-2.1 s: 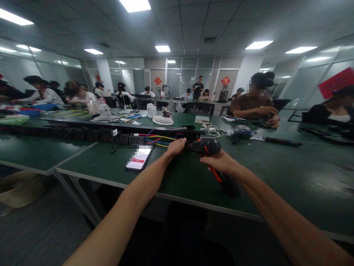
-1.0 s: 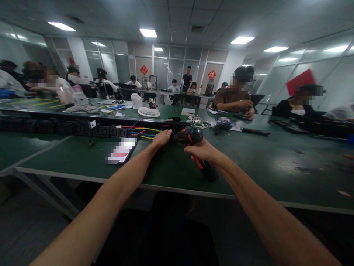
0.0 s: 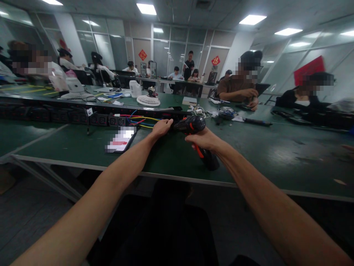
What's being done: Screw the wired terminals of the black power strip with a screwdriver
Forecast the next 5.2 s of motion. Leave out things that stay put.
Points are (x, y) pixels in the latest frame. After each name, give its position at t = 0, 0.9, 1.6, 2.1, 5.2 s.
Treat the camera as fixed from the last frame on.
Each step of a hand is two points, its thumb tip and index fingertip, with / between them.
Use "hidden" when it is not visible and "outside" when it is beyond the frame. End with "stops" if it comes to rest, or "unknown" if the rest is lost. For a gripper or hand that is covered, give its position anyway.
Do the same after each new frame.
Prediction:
left hand: (172, 119)/(171, 126) (173, 119)/(171, 126) (173, 120)/(172, 125) (173, 120)/(172, 125) (177, 111)/(185, 110)

